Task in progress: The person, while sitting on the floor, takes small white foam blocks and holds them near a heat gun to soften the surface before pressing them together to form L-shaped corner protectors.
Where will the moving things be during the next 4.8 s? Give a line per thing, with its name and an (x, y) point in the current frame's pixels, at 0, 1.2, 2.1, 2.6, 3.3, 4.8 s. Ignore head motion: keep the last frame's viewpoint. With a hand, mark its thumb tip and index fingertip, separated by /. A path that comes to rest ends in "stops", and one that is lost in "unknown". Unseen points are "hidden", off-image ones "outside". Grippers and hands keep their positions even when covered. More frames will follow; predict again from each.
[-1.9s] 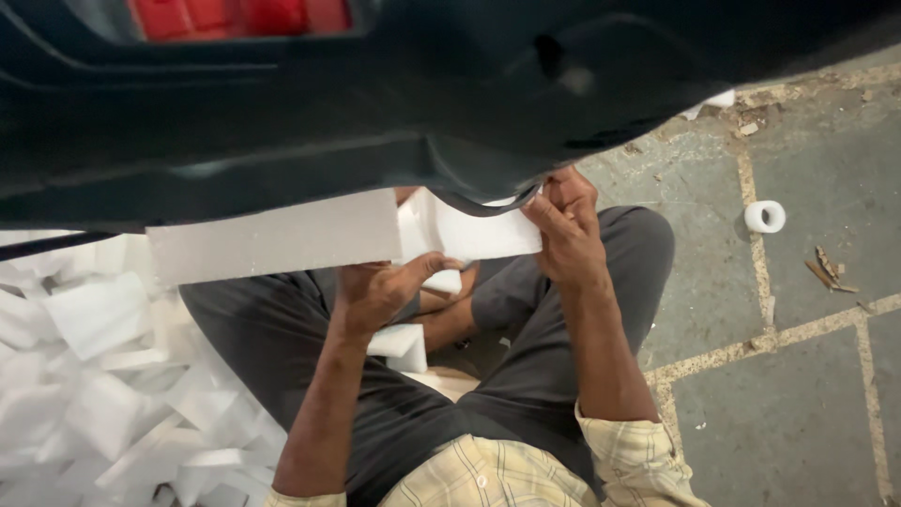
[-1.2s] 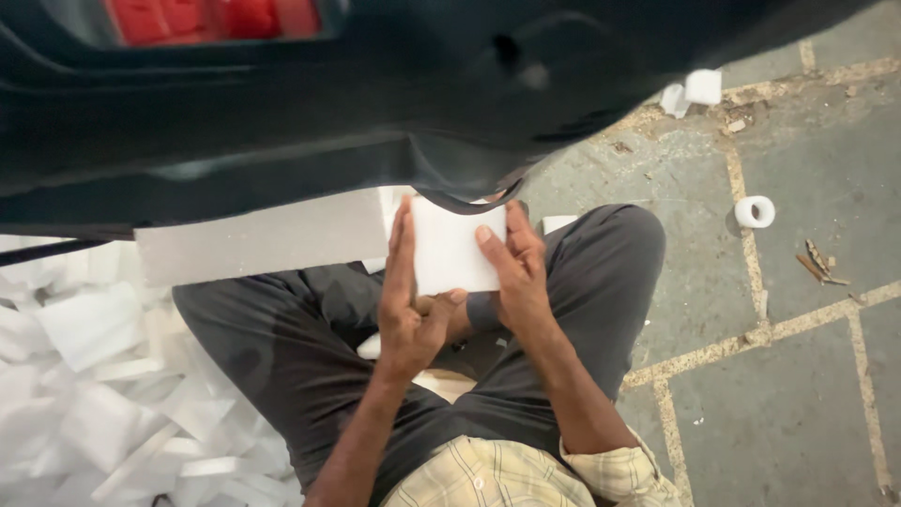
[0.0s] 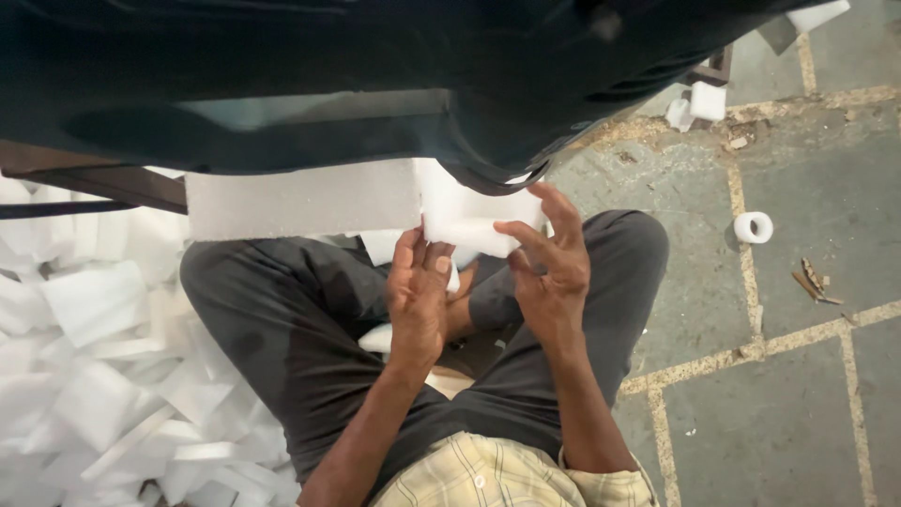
white foam corner protector: (476, 214) (463, 282) (440, 275) (444, 286) (487, 274) (643, 68)
left hand: (446, 261)/(429, 223) (473, 339)/(403, 265) (427, 326)/(385, 271) (437, 342)/(381, 278) (449, 272)/(441, 223) (408, 260)/(413, 262)
right hand: (507, 253)/(496, 225) (506, 317)/(505, 254) (483, 302)/(487, 219) (492, 311)/(470, 239) (520, 233)/(514, 204) (721, 32)/(710, 36)

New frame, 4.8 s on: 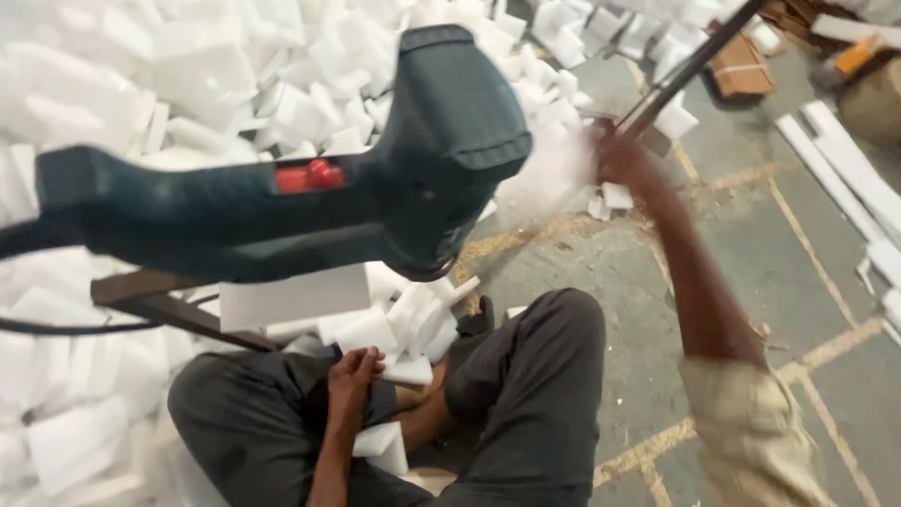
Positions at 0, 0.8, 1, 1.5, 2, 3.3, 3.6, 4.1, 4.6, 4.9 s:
L-shaped white foam piece: (383, 446) (383, 446) (383, 446) (383, 446) (383, 446) (382, 335) (383, 310) (428, 324) (450, 338) (453, 334)
square white foam block: hidden hidden hidden hidden hidden (393, 362) (431, 326) (424, 350) (429, 348) (433, 345)
left hand: (372, 351)/(378, 354) (387, 353)/(387, 356) (389, 355)/(387, 359) (374, 355)/(375, 353) (384, 409)/(372, 390) (373, 369)/(356, 349) (385, 370)/(362, 338) (420, 387)/(371, 327) (429, 403)/(382, 329) (432, 399)/(390, 327)
right hand: (598, 150)/(591, 152) (606, 436)/(578, 431) (593, 450)/(558, 450) (626, 394)/(589, 395) (450, 305)/(459, 300) (399, 350)/(388, 335) (440, 317)/(439, 293) (432, 340)/(427, 310) (438, 334)/(432, 307) (444, 331)/(436, 308)

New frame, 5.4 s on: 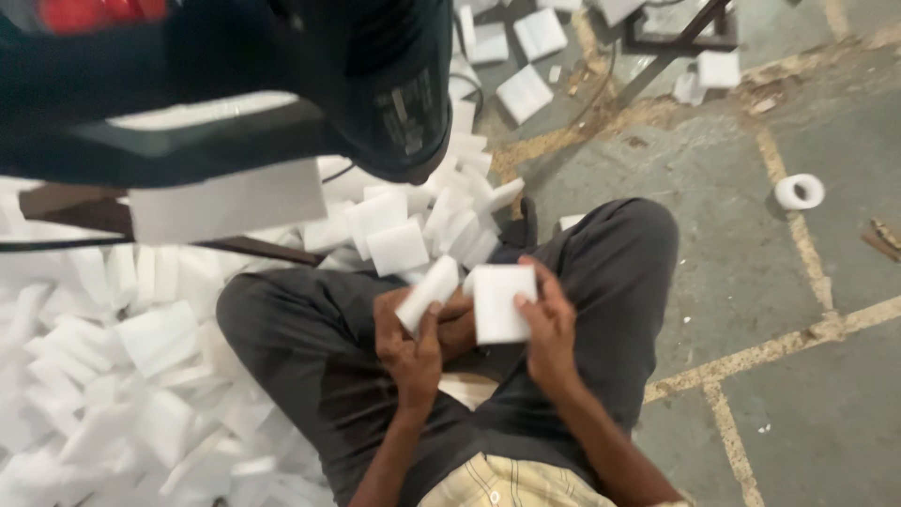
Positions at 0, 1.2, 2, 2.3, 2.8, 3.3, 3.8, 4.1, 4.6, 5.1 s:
L-shaped white foam piece: (427, 294) (454, 320) (432, 249) (439, 244) (445, 302) (441, 319) (441, 301) (422, 261) (435, 281) (448, 310)
square white foam block: (504, 303) (490, 323) (462, 243) (462, 240) (477, 295) (486, 311) (491, 286) (473, 250) (471, 267) (472, 308)
left hand: (436, 304)/(418, 295) (454, 333)/(436, 280) (377, 241)/(411, 198) (406, 238)/(426, 202) (399, 305)/(430, 258) (463, 359)/(416, 277) (473, 339)/(409, 269) (456, 301)/(396, 228) (466, 316)/(419, 240) (475, 346)/(427, 280)
right hand: (517, 299)/(522, 260) (514, 303)/(509, 277) (488, 199)/(482, 170) (486, 186)/(478, 183) (491, 281)/(488, 255) (538, 338)/(512, 310) (505, 287)/(511, 240) (491, 240)/(502, 186) (488, 263)/(494, 218) (486, 307)/(484, 272)

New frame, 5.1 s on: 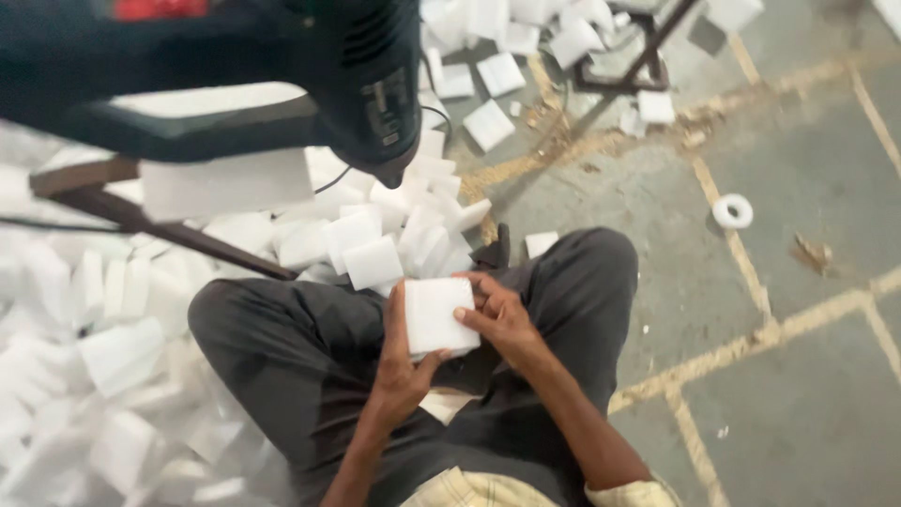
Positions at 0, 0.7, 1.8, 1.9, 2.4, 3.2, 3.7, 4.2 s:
L-shaped white foam piece: (418, 318) (389, 412) (361, 328) (358, 328) (358, 328) (338, 319) (313, 359) (307, 358)
square white foam block: (442, 314) (398, 396) (379, 321) (376, 322) (377, 322) (358, 315) (341, 354) (332, 350)
heat gun on metal stand: (289, 56) (289, 56) (289, 56) (289, 56) (289, 56) (289, 56) (397, 80) (357, 86)
left hand: (446, 351)/(399, 286) (412, 407)/(340, 375) (376, 311)/(302, 239) (375, 310)/(298, 238) (370, 315)/(290, 244) (356, 298)/(257, 226) (369, 362)/(187, 339) (352, 350)/(182, 250)
right hand: (456, 312)/(454, 280) (432, 351)/(416, 341) (316, 298)/(306, 274) (314, 296)/(305, 272) (306, 275)/(296, 259) (550, 240)/(559, 207) (448, 206)/(454, 31) (464, 174)/(422, 50)

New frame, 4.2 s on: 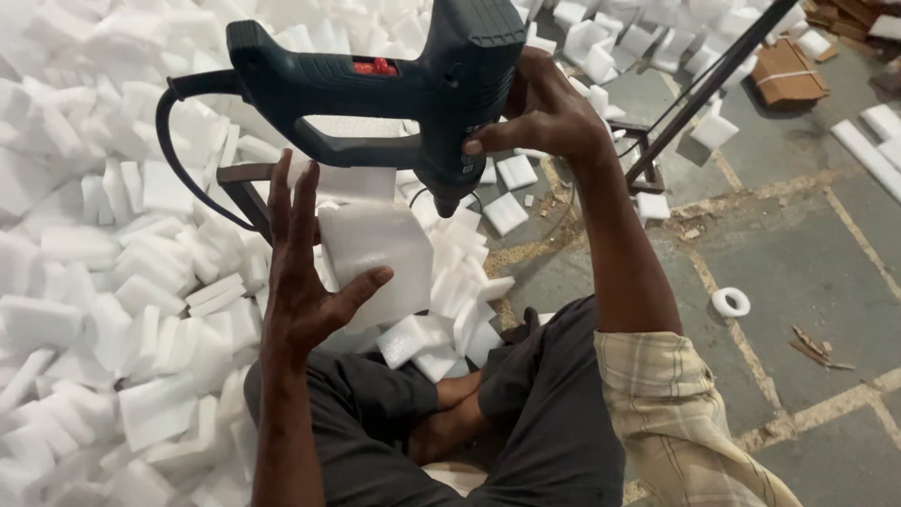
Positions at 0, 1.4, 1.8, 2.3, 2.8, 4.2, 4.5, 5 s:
L-shaped white foam piece: (369, 265) (403, 387) (397, 387) (415, 377) (421, 369) (529, 352) hidden hidden
square white foam block: (386, 261) (410, 385) (404, 385) (422, 371) (428, 364) (536, 346) hidden hidden
square white foam block: hidden (426, 318) (438, 340) (451, 338) hidden (455, 331) stops
left hand: (396, 276)/(313, 166) (390, 379)/(389, 363) (377, 371)/(392, 356) (423, 393)/(391, 346) (433, 394)/(388, 341) (393, 371)/(401, 366) (395, 375)/(404, 370) (394, 382)/(403, 378)
right hand: (475, 148)/(451, 78) (437, 336)/(431, 289) (439, 331)/(433, 310) (451, 329)/(451, 312) (437, 342)/(429, 333) (527, 328)/(513, 321) (530, 191)/(522, 175) (490, 295)/(483, 282)

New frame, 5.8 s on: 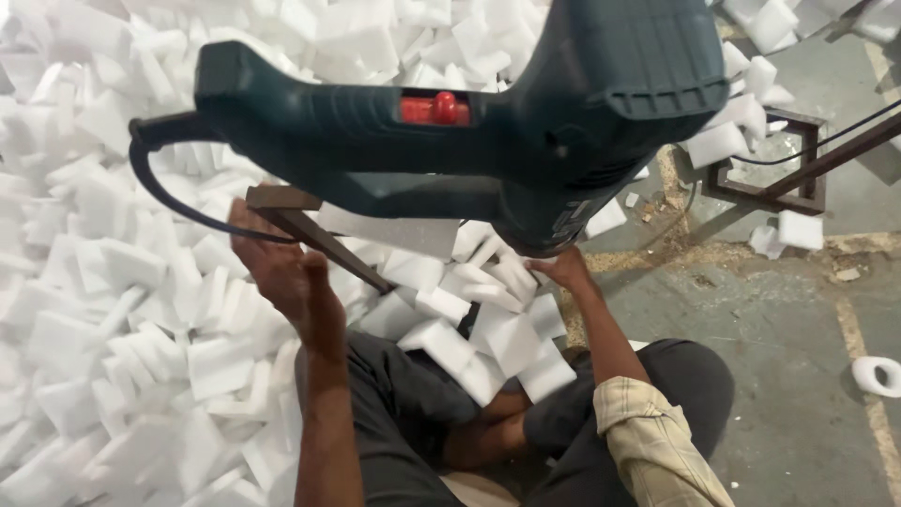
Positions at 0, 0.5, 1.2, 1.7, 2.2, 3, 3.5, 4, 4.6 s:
heat gun on metal stand: (507, 134) (512, 127) (549, 95) (463, 122) (450, 130) (428, 119) (430, 116) (453, 133) (498, 142)
bunch of white foam blocks: (500, 275) (512, 298) (504, 332) (525, 367) (542, 382) (577, 400) (571, 394) (575, 391) (558, 385)
left hand: (319, 254)/(252, 204) (250, 230)/(295, 207) (279, 220)/(320, 179) (209, 252)/(273, 190) (212, 256)/(271, 198) (259, 215)/(277, 192) (261, 210)/(284, 177) (283, 224)/(310, 189) (310, 233)/(334, 197)
right hand: (527, 266)/(537, 247) (528, 298)/(550, 259) (531, 345)/(539, 313) (553, 358)/(562, 333) (553, 363)/(568, 328) (549, 369)/(559, 346) (545, 360)/(556, 337) (547, 365)/(560, 343) (546, 342)/(562, 329)

